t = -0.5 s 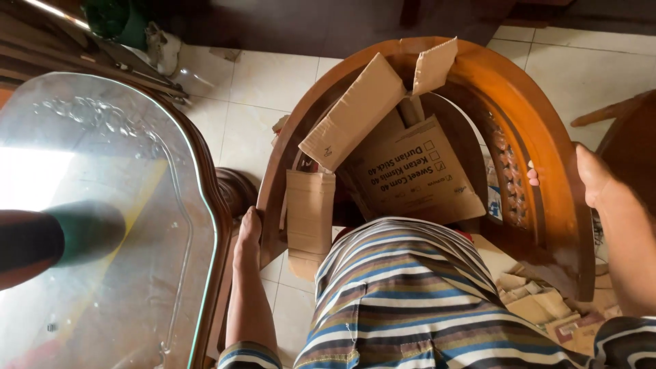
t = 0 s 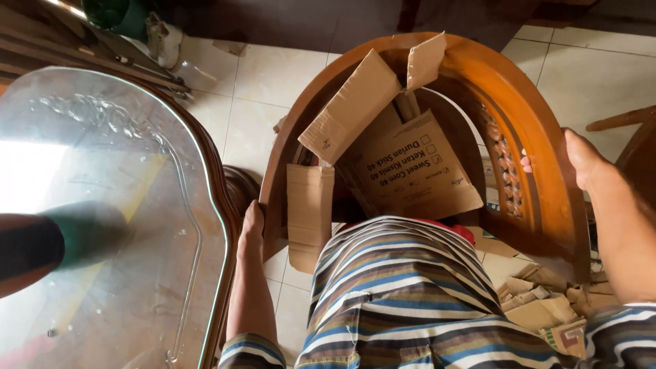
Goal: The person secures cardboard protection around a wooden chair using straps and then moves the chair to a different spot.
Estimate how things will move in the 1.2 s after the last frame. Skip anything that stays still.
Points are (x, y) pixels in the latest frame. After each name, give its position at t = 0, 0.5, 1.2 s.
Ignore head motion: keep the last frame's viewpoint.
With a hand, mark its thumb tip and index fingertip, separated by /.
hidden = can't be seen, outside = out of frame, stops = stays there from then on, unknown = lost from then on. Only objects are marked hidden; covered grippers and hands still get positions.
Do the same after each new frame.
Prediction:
curved wooden chair with cardboard padding: (428, 156) (430, 125) (426, 126)
left hand: (246, 184)/(260, 190) (250, 165)/(263, 173) (348, 194)/(306, 188)

